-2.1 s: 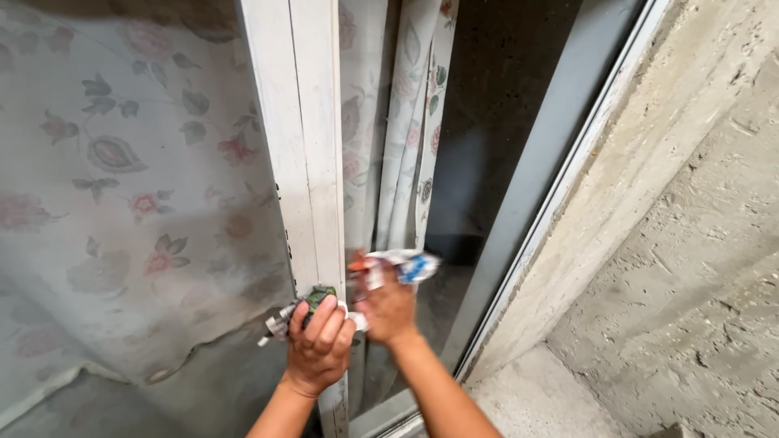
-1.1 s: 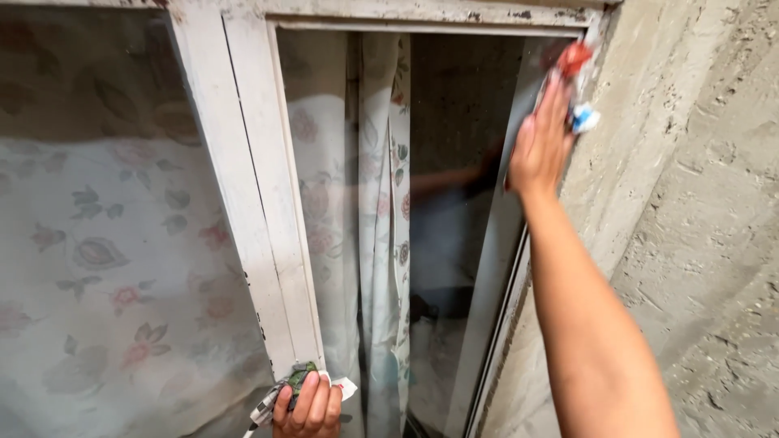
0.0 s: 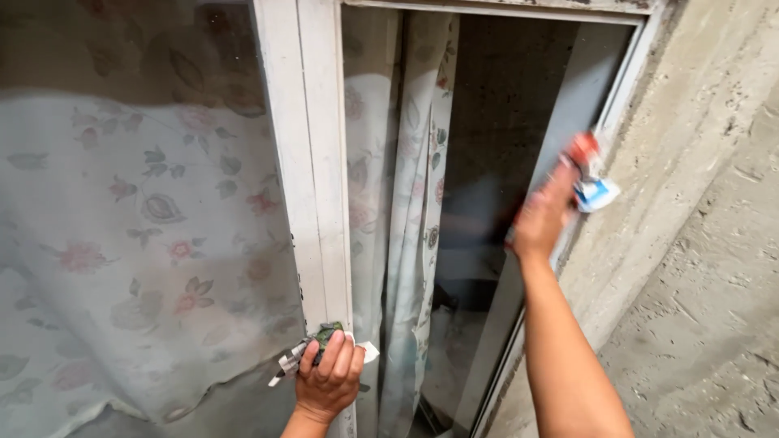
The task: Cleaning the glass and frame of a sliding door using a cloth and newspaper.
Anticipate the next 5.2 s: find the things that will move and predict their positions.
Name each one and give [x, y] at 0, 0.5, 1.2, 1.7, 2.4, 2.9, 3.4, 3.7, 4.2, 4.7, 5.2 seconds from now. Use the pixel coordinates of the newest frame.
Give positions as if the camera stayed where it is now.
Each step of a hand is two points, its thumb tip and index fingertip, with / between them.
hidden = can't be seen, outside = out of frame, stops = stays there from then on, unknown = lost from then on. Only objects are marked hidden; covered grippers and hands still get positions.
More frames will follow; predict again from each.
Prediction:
crumpled newspaper with red and blue print: [584, 176] [409, 302] [439, 300] [384, 325] [484, 299] [370, 354] [375, 360] [378, 323] [478, 309] [465, 318] [367, 363]
crumpled newspaper with green print: [316, 348] [318, 348] [307, 359] [301, 386] [305, 414] [303, 411] [305, 402] [308, 402] [311, 394] [317, 413] [317, 408]
left hand: [354, 353]/[362, 345] [354, 357]/[362, 346] [348, 362]/[356, 359] [342, 400]/[349, 391] [339, 412]/[348, 407] [339, 411]/[346, 406] [349, 395]/[347, 388] [344, 399]/[348, 392] [346, 392]/[350, 384] [350, 417]/[356, 402] [350, 410]/[352, 403]
right hand: [533, 196]/[557, 164] [392, 325]/[393, 288] [393, 336]/[426, 305] [349, 355]/[362, 332] [451, 328]/[470, 304] [345, 396]/[350, 361] [352, 398]/[361, 365] [350, 356]/[362, 328] [450, 324]/[465, 304] [436, 342]/[455, 321] [350, 390]/[363, 369]

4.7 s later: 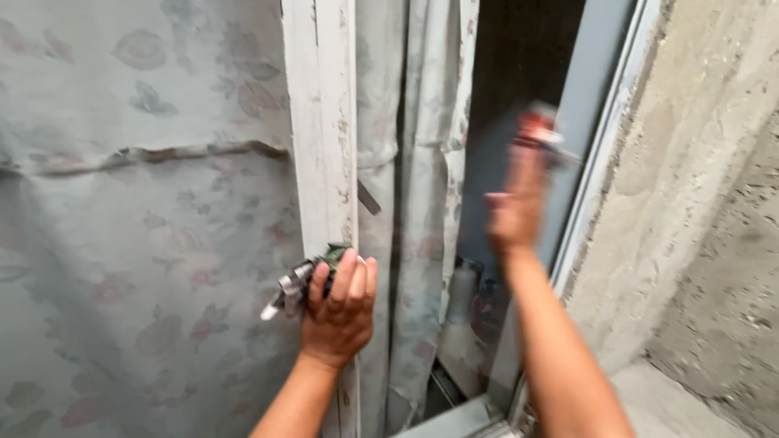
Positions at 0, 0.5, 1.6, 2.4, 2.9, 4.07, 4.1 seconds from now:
crumpled newspaper with red and blue print: [539, 134] [388, 226] [464, 258] [393, 341] [499, 392] [467, 422] [465, 412]
crumpled newspaper with green print: [309, 276] [310, 272] [320, 348] [319, 371] [315, 374] stops
left hand: [364, 288]/[373, 260] [364, 284]/[366, 267] [362, 357]/[376, 334] [369, 381]/[379, 354] [364, 374]/[376, 353] stops
right hand: [492, 188]/[522, 146] [362, 269]/[381, 232] [430, 293]/[449, 258] [370, 374]/[385, 345] [486, 386]/[510, 378] [461, 408]/[482, 410] [455, 402]/[479, 403]

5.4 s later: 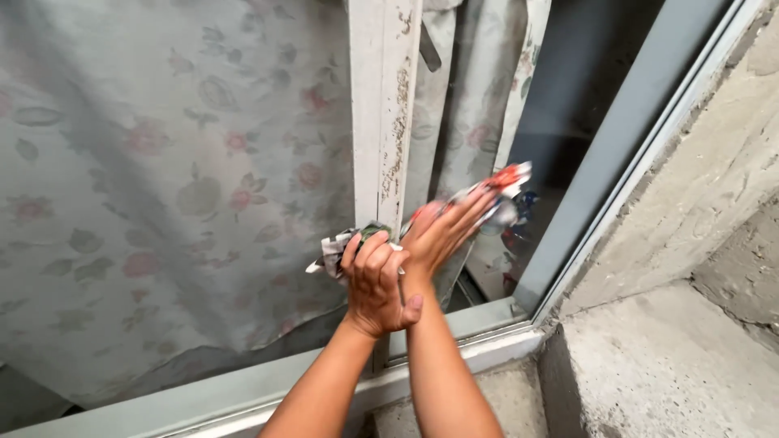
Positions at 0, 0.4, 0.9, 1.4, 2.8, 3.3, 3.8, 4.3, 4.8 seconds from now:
crumpled newspaper with red and blue print: [497, 195] [463, 300] [524, 303] [441, 298] [455, 216] outside hidden hidden hidden
crumpled newspaper with green print: [349, 247] [347, 281] [344, 280] [337, 285] [339, 292] outside hidden hidden hidden
left hand: [425, 292]/[405, 251] [416, 297]/[404, 273] [409, 295]/[401, 271] [408, 314]/[396, 281] [394, 316]/[400, 286] [460, 42]/outside unknown
right hand: [434, 201]/[485, 189] [416, 300]/[455, 298] [530, 291]/[529, 294] [407, 297]/[447, 286] [403, 245]/[437, 219] [447, 2]/outside unknown

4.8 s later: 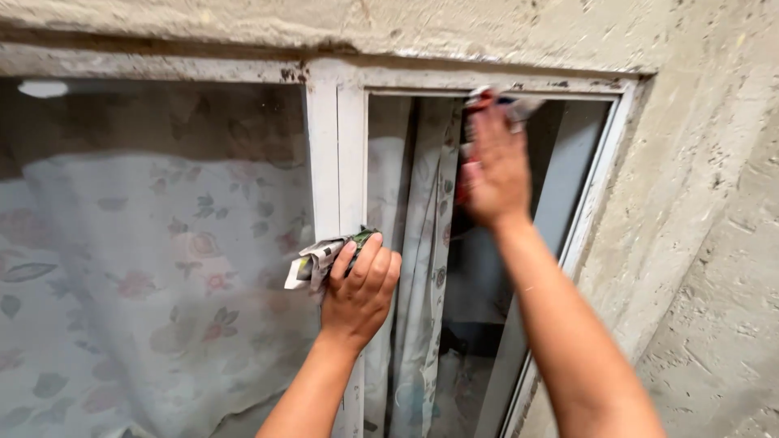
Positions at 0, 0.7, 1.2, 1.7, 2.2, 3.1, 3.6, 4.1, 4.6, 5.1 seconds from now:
crumpled newspaper with red and blue print: [489, 119] [564, 201] [420, 260] [529, 279] [436, 341] [264, 101] outside outside outside outside
crumpled newspaper with green print: [327, 258] [324, 251] [325, 254] [326, 255] [284, 315] outside outside outside outside outside
left hand: [384, 267]/[395, 253] [382, 262]/[388, 250] [383, 268]/[394, 256] [388, 267]/[396, 256] [348, 336]/[359, 310] [105, 349]/[49, 293] outside outside outside outside
right hand: [470, 162]/[478, 113] [524, 225]/[550, 199] [416, 295]/[405, 262] [497, 291]/[521, 277] [474, 330]/[444, 309] [193, 176]/[241, 108] outside outside outside outside

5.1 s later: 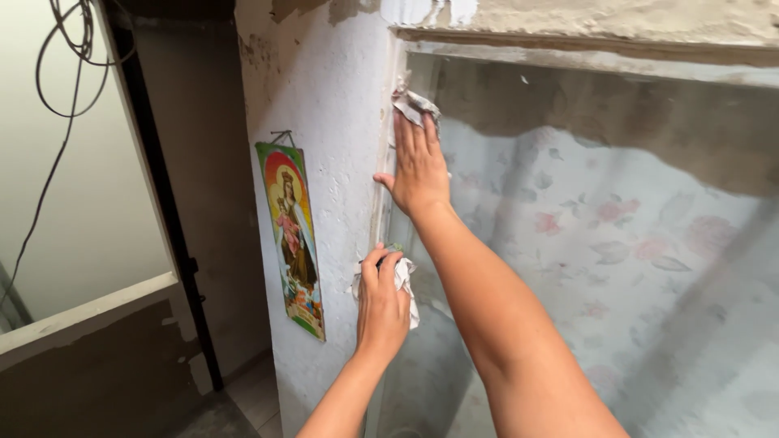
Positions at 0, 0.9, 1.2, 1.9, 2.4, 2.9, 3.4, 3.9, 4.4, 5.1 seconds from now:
crumpled newspaper with red and blue print: [413, 107] outside hidden outside [444, 156] [396, 156] [403, 209] [559, 261] outside outside
crumpled newspaper with green print: [389, 280] [743, 414] outside [577, 405] [381, 334] [360, 357] [403, 374] [477, 410] outside outside
left hand: [399, 288]/[397, 254] outside outside [597, 425]/[606, 376] [391, 343]/[389, 305] [367, 364]/[364, 329] [407, 381]/[408, 340] [486, 427]/[491, 381] outside outside
right hand: [374, 177]/[399, 113] outside outside [646, 330]/[750, 276] [405, 215]/[429, 162] [359, 212]/[380, 159] [383, 257]/[391, 210] [516, 308]/[543, 257] outside outside

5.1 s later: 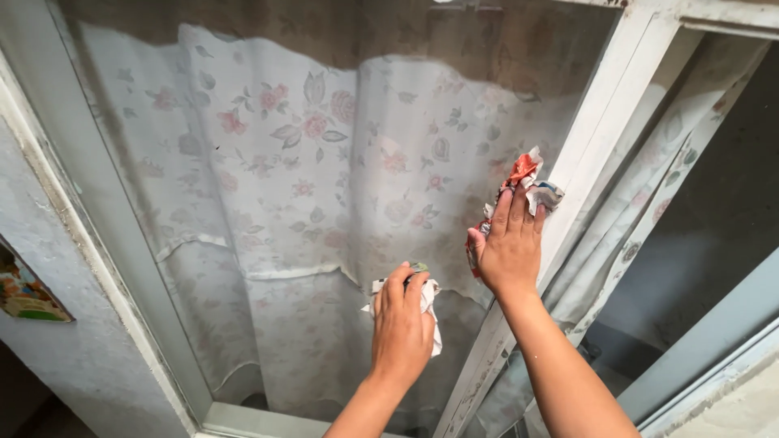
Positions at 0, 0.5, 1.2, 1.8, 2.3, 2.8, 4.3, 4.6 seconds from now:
crumpled newspaper with red and blue print: [523, 189] [516, 200] [377, 156] [70, 105] [100, 158] [383, 192] [389, 226] [227, 194]
crumpled newspaper with green print: [408, 302] [394, 288] [298, 268] [72, 289] [109, 290] [289, 313] [279, 328] [204, 315]
left hand: [423, 311]/[423, 274] [414, 298]/[414, 261] [313, 278]/[307, 246] [93, 295]/[79, 265] [128, 299]/[115, 270] [302, 326]/[305, 299] [291, 338]/[292, 309] [215, 319]/[211, 291]
right hand: [469, 233]/[509, 194] [478, 219]/[503, 201] [344, 201]/[356, 156] [65, 167]/[47, 115] [98, 208]/[78, 164] [347, 224]/[375, 186] [358, 247]/[382, 220] [206, 239]/[210, 197]

